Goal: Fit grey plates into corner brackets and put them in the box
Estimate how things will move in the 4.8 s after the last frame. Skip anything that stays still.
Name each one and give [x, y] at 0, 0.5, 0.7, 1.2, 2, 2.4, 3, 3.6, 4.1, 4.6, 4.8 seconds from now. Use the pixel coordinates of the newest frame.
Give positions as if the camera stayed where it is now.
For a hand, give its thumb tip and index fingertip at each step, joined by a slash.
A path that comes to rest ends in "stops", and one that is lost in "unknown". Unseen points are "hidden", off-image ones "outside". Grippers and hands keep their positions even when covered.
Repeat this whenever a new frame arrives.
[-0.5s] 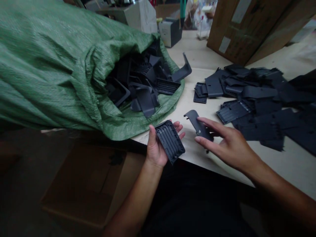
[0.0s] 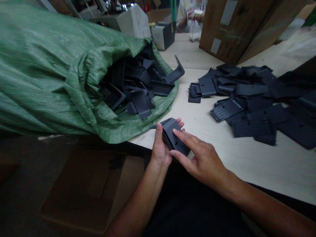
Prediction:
grey ribbed corner bracket: [169, 134] [170, 132] [168, 131] [167, 128] [170, 124] [177, 124] [171, 127] [159, 109] [170, 116] [175, 121] [172, 120]
grey plate with keyhole: [177, 139] [178, 138] [178, 136] [176, 135] [177, 134] [188, 132] [184, 130] [167, 104] [169, 130] [179, 131] [179, 130]
left hand: [157, 121]/[175, 121] [157, 120]/[174, 119] [156, 118]/[175, 117] [161, 118]/[177, 114] [165, 99]/[166, 107] [181, 108]/[179, 120] [172, 107]/[167, 123] [153, 104]/[157, 107] [156, 103]/[169, 112] [174, 108]/[177, 109] [168, 104]/[172, 106]
right hand: [174, 152]/[174, 131] [175, 151]/[174, 130] [175, 149]/[176, 127] [175, 144]/[177, 121] [173, 129]/[172, 118] [176, 125]/[180, 129] [181, 112]/[189, 128] [191, 93]/[190, 105] [172, 132]/[170, 135] [177, 125]/[173, 128] [182, 123]/[178, 128]

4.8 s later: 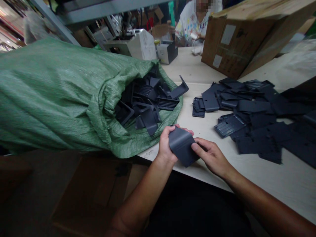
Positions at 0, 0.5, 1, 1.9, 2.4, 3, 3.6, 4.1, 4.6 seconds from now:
grey ribbed corner bracket: [180, 142] [189, 151] [193, 144] [176, 144] [158, 169] hidden hidden hidden hidden
grey plate with keyhole: [187, 152] [199, 154] [196, 138] [183, 154] [169, 176] hidden hidden hidden hidden
left hand: [176, 127]/[179, 127] [183, 137]/[182, 146] [184, 142]/[183, 148] [171, 130]/[175, 131] [149, 160]/[155, 159] [128, 187]/[132, 187] [156, 169]/[160, 165] [143, 109]/[134, 103] [159, 112]/[155, 107]
right hand: [189, 147]/[185, 148] [196, 138]/[202, 151] [203, 134]/[196, 142] [187, 151]/[183, 149] [179, 151]/[176, 157] [187, 149]/[184, 151] [187, 149]/[184, 150] [190, 146]/[184, 149] [191, 146]/[185, 148]

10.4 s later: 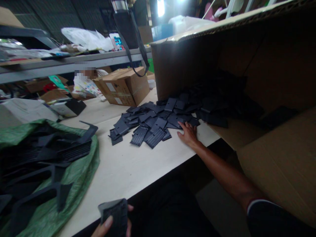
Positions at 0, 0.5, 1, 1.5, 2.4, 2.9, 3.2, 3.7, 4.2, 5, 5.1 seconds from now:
grey ribbed corner bracket: hidden [109, 230] [102, 234] [99, 225] [84, 227] [80, 208] [78, 209] [69, 211] [71, 205] [67, 225] [69, 223]
grey plate with keyhole: [190, 123] [204, 116] [209, 118] [207, 118] [126, 166] [93, 204] [94, 204] [87, 208] [84, 209] [77, 226] [79, 225]
right hand: [179, 132]/[179, 122] [202, 121]/[208, 110] [209, 124]/[212, 118] [200, 122]/[208, 114] [130, 175]/[127, 163] [97, 224]/[91, 200] [96, 225]/[92, 202] [88, 226]/[89, 195] [73, 209]/[78, 206] [70, 236]/[73, 221] [73, 235]/[73, 222]

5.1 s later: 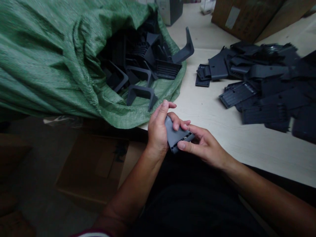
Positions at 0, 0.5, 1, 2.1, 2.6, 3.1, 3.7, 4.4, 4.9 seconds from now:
grey ribbed corner bracket: [175, 134] [175, 135] [178, 132] [180, 122] [176, 114] [183, 113] [181, 123] [179, 127] [173, 127]
grey plate with keyhole: [183, 143] [182, 142] [184, 139] [193, 130] [188, 111] [189, 106] [184, 135] [184, 137] [180, 143]
left hand: [168, 98]/[175, 107] [171, 96]/[175, 106] [171, 96]/[176, 103] [170, 98]/[177, 111] [169, 102]/[171, 107] [170, 104]/[171, 112] [180, 109]/[182, 111] [175, 110]/[179, 113] [168, 110]/[171, 112]
right hand: [177, 146]/[174, 134] [176, 145]/[174, 133] [177, 147]/[178, 134] [201, 110]/[208, 132] [200, 91]/[200, 102] [192, 109]/[184, 119] [186, 131]/[182, 137] [178, 140]/[173, 126] [188, 131]/[177, 132]

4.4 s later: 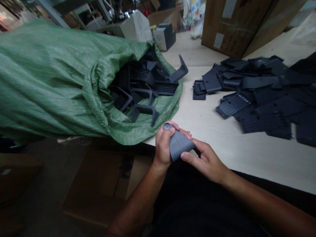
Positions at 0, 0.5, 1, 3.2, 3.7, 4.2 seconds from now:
grey ribbed corner bracket: [179, 142] [175, 142] [177, 143] [192, 159] [176, 164] [106, 176]
grey plate with keyhole: [184, 152] [182, 157] [181, 155] [197, 174] [181, 179] [111, 179]
left hand: [175, 128]/[178, 130] [168, 127]/[172, 128] unknown
right hand: [179, 155]/[174, 142] [188, 145]/[178, 146] [187, 148]/[176, 145] [203, 165]/[187, 160] [187, 174]/[178, 171] [197, 136]/[193, 136]

